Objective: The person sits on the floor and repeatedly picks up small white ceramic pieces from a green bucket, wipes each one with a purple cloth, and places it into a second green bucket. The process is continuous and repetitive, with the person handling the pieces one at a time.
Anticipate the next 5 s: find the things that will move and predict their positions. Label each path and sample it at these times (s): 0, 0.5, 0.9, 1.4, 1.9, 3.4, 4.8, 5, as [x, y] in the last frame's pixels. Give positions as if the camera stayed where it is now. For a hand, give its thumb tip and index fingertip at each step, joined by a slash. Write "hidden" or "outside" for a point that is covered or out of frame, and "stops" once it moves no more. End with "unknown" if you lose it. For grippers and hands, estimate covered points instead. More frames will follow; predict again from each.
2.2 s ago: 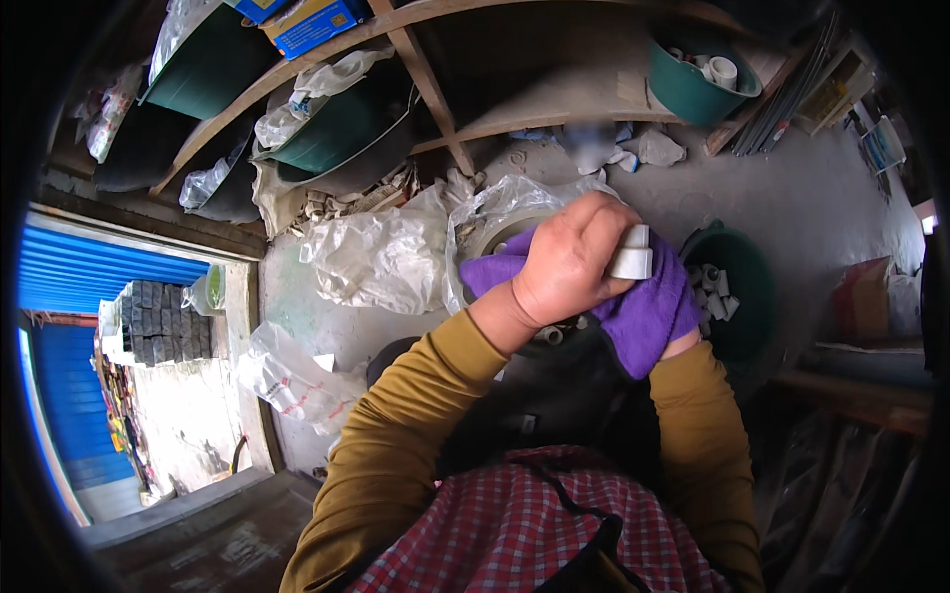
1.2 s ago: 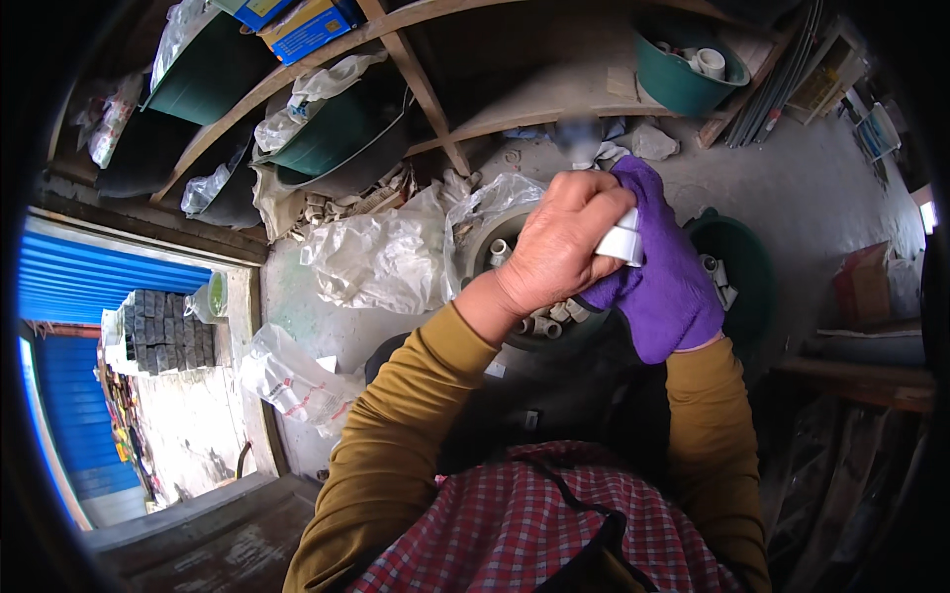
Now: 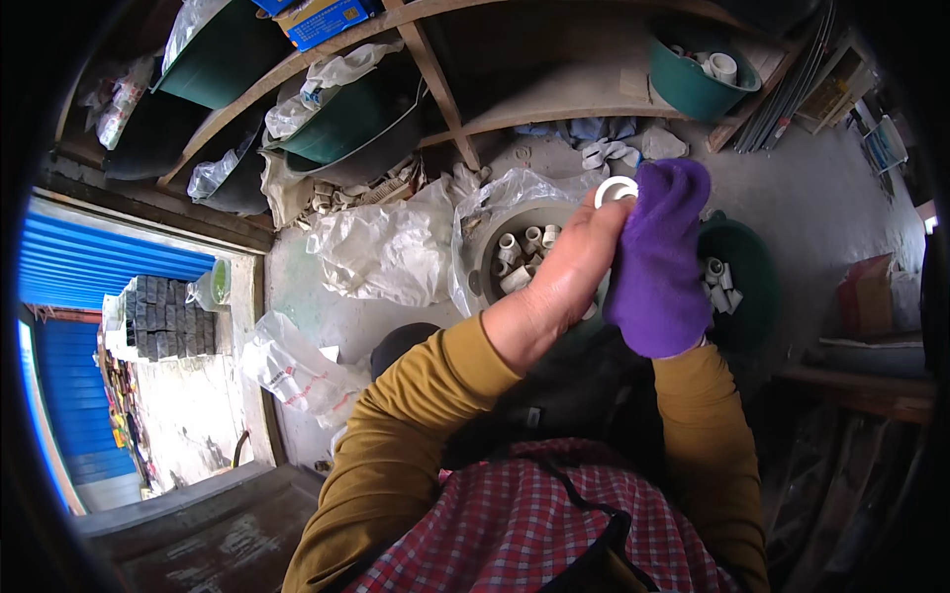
purple cloth: [659, 259] [667, 263] [674, 288] [694, 298] [690, 311] [731, 304] [670, 332] [656, 318]
short white pipe coupling: [616, 196] [616, 197] [635, 227] [664, 259] [658, 270] hidden hidden hidden
short white pipe coupling: hidden hidden hidden hidden hidden hidden [648, 259] [622, 238]
left hand: [623, 199]/[636, 201] [607, 195]/[648, 221] [630, 231]/[652, 258] [662, 256]/[661, 294] [647, 266]/[632, 252] [564, 242]/[565, 237] [643, 284]/[653, 231] [615, 260]/[631, 210]
right hand: [630, 225]/[641, 180] [618, 242]/[626, 197] [633, 254]/[634, 233] [663, 256]/[665, 238] [633, 284]/[654, 238] [706, 300]/[715, 275] [615, 299]/[635, 226] [592, 290]/[606, 223]

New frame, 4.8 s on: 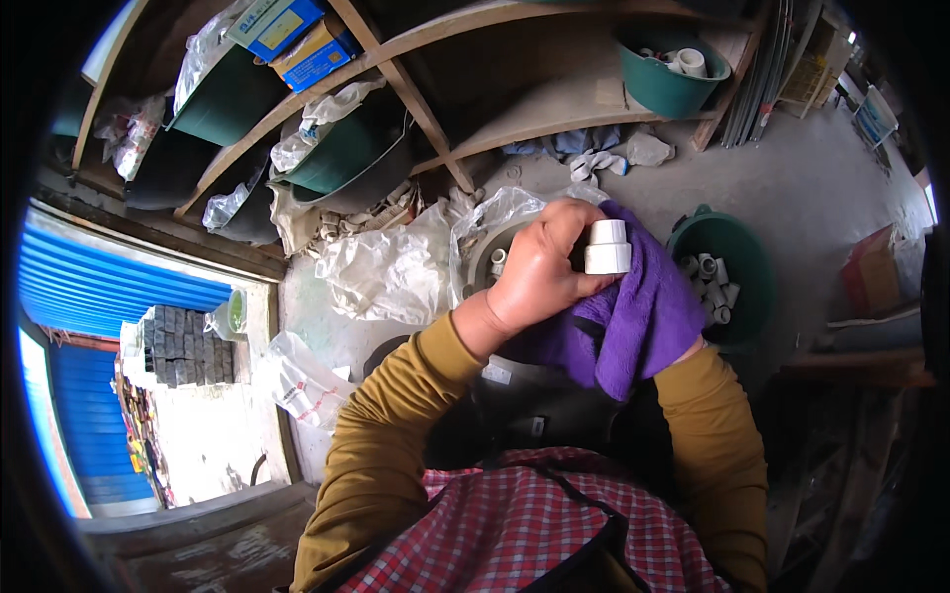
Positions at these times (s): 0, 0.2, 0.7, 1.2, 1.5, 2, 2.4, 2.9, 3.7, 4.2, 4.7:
purple cloth: [635, 314] [622, 303] [596, 280] [611, 273] [620, 282] [626, 268] [628, 272] [614, 283] [605, 270] [623, 241] [655, 266]
short white pipe coupling: [607, 248] [582, 232] [558, 235] [574, 238] [580, 228] [582, 228] [584, 221] [578, 214] [547, 199] [568, 200] [613, 259]
left hand: [608, 273]/[606, 220] [580, 254]/[585, 203] [553, 241]/[566, 193] [577, 248]/[586, 193] [580, 249]/[583, 195] [584, 243]/[584, 191] [587, 248]/[582, 187] [599, 237]/[589, 188] [554, 186]/[571, 191] [546, 173]/[595, 207] [622, 260]/[621, 285]
right hand: [576, 287]/[591, 219] [556, 281]/[568, 221] [531, 268]/[557, 204] [553, 264]/[567, 204] [563, 261]/[572, 212] [576, 253]/[582, 195] [578, 251]/[585, 197] [553, 261]/[564, 206] [566, 253]/[570, 188] [577, 220]/[568, 192] [608, 259]/[604, 235]

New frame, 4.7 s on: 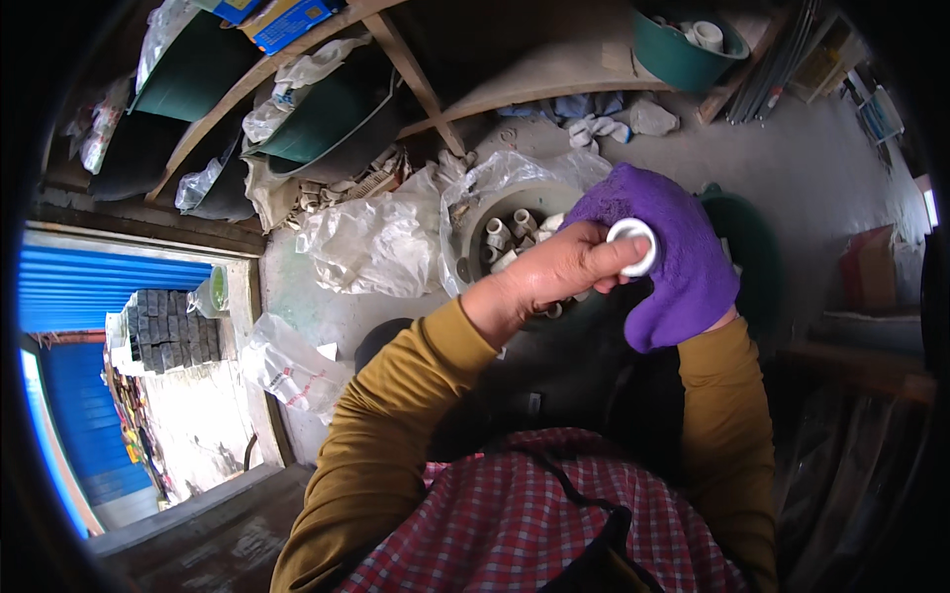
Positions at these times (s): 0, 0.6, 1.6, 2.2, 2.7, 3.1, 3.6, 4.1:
purple cloth: [677, 258] [773, 265] [697, 247] [662, 260] [652, 232] [655, 229] [652, 224] [666, 243]
short white pipe coupling: [631, 248] [686, 273] hidden hidden hidden hidden hidden hidden
white pipe tee fitting: hidden hidden hidden [608, 214] [593, 202] [613, 224] [604, 220] [598, 222]
left hand: [645, 252]/[635, 273] [689, 287]/[676, 274] [526, 257]/[525, 243] [622, 186]/[617, 179] [599, 238]/[586, 156] [605, 274]/[608, 182] [607, 261]/[614, 195] [589, 263]/[612, 208]
right hand: [627, 248]/[620, 218] [736, 251]/[739, 218] [676, 267]/[682, 212] [601, 224]/[613, 166] [614, 196]/[606, 150] [610, 194]/[599, 161] [598, 219]/[604, 162] [613, 239]/[601, 191]

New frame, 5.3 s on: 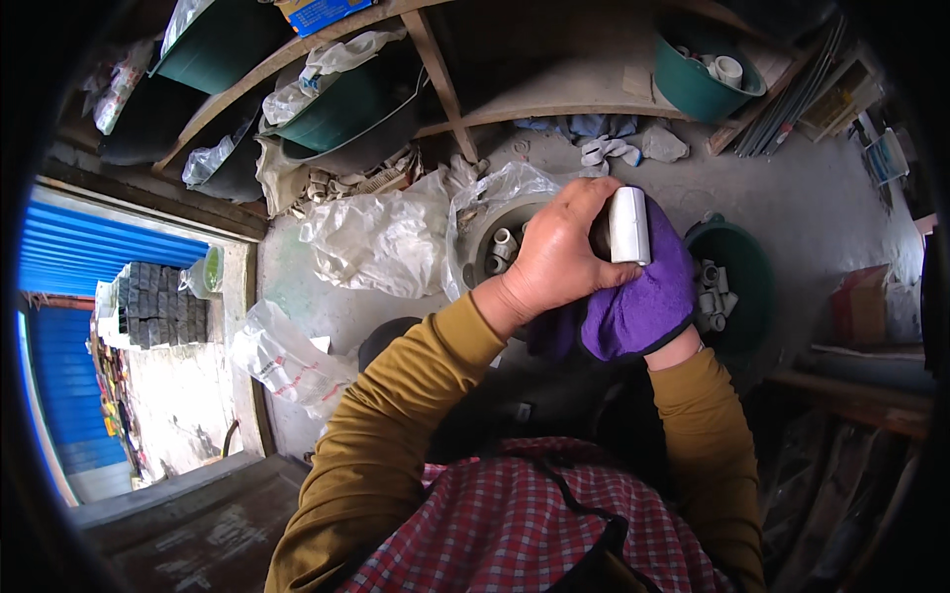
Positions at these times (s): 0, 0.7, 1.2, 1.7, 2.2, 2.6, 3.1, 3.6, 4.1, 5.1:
purple cloth: [641, 294] [629, 278] [654, 252] [648, 255] [638, 275] [663, 240] [673, 275] [663, 226] [648, 255] [643, 260]
white pipe tee fitting: [628, 227] [608, 211] [622, 214] [617, 214] [618, 215] [631, 252] [645, 246] [634, 213] [604, 252] [642, 194]
left hand: [629, 269]/[620, 186] [601, 247]/[609, 169] [609, 246]/[605, 180] [601, 246]/[592, 195] [615, 250]/[613, 174] [609, 276]/[643, 197] [627, 265]/[649, 221] [594, 240]/[610, 198] [590, 250]/[597, 227] [614, 244]/[617, 216]
right hand: [604, 235]/[610, 192] [578, 249]/[592, 197] [604, 230]/[618, 182] [610, 213]/[620, 188] [603, 231]/[607, 197] [606, 231]/[620, 203] [616, 251]/[620, 205] [612, 235]/[622, 192] [589, 258]/[596, 223] [612, 214]/[622, 191]

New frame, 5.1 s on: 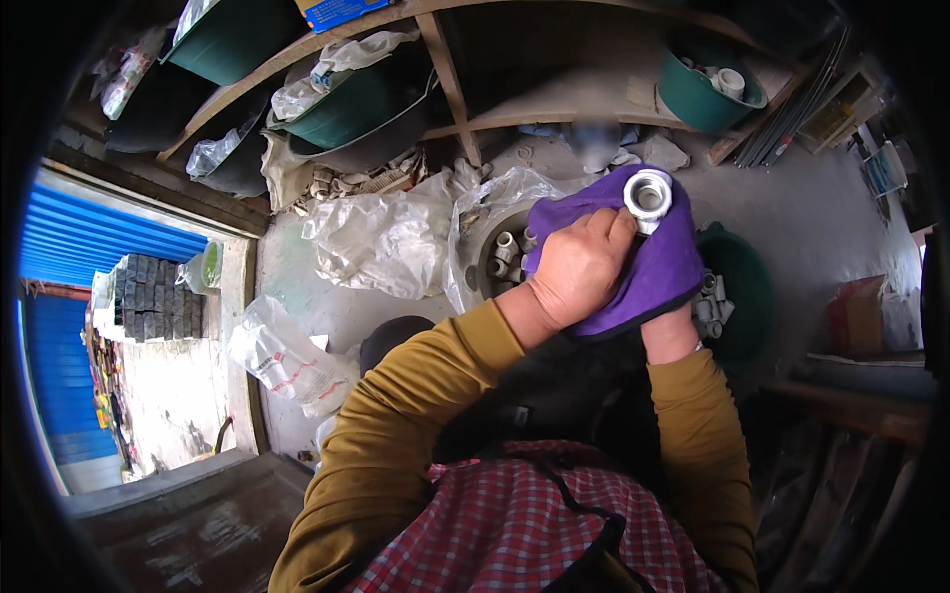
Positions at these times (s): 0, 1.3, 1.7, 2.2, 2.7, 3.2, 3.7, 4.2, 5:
purple cloth: [647, 264] [699, 292] [760, 298] [716, 280] [694, 254] [671, 232] [624, 216] [619, 226] [593, 230]
white pipe tee fitting: [647, 200] [626, 194] hidden hidden hidden hidden hidden hidden hidden
white pipe tee fitting: [506, 246] [506, 246] [506, 246] [547, 237] [596, 226] [638, 203] [582, 200] [591, 195] hidden
left hand: [619, 248]/[623, 221] [624, 225]/[617, 211] [654, 264]/[638, 241] [503, 256]/[506, 254] [566, 235]/[601, 213] [643, 256]/[630, 187] [584, 214]/[588, 202] [603, 212]/[593, 183] [544, 177]/[541, 173]
right hand: [619, 218]/[629, 196] [690, 267]/[701, 252] [745, 300]/[754, 292] [714, 286]/[723, 278] [658, 250]/[669, 238] [647, 200]/[648, 195] [586, 207]/[601, 188] [584, 208]/[595, 188] [558, 223]/[572, 212]

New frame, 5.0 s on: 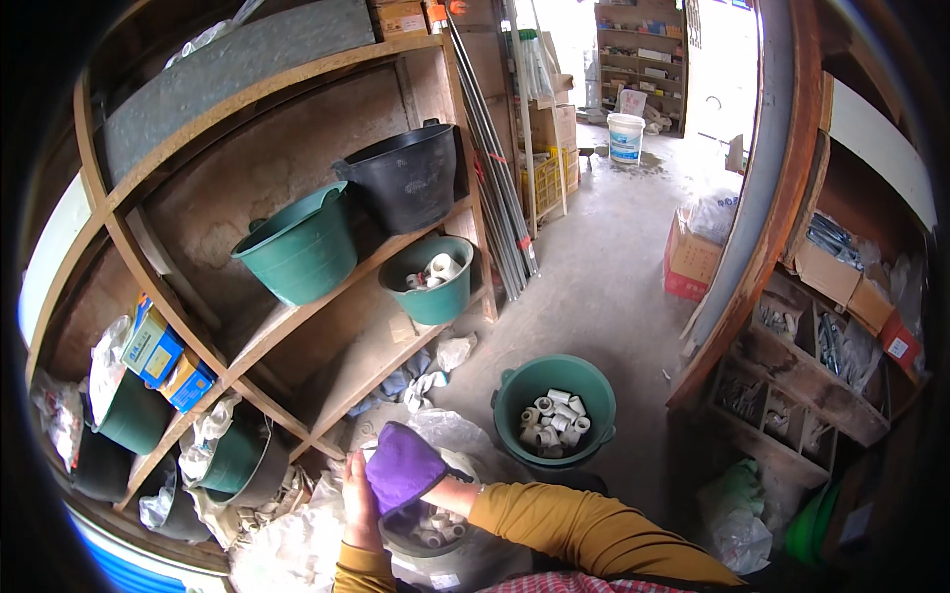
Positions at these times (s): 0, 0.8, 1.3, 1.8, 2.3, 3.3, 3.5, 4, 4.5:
purple cloth: [402, 466] [401, 478] [429, 474] [417, 473] [423, 461] [437, 466] [432, 453] [445, 473] [447, 445]
white pipe tee fitting: hidden [365, 455] [381, 445] [379, 456] [377, 466] [394, 468] [388, 464] [405, 467] [395, 450]
left hand: [360, 454]/[363, 449] [353, 458]/[355, 447] [383, 464]/[360, 443] [396, 484]/[386, 463] [410, 483]/[378, 455] [415, 485]/[381, 447] [415, 483]/[391, 452] [418, 494]/[392, 455] [419, 478]/[383, 439]
right hand: [378, 477]/[383, 465] [384, 494]/[389, 490] [391, 452]/[396, 450] [396, 482]/[390, 469] [400, 482]/[388, 464] [406, 469]/[397, 447] [406, 472]/[393, 445] [395, 475]/[400, 466] [415, 453]/[400, 418]

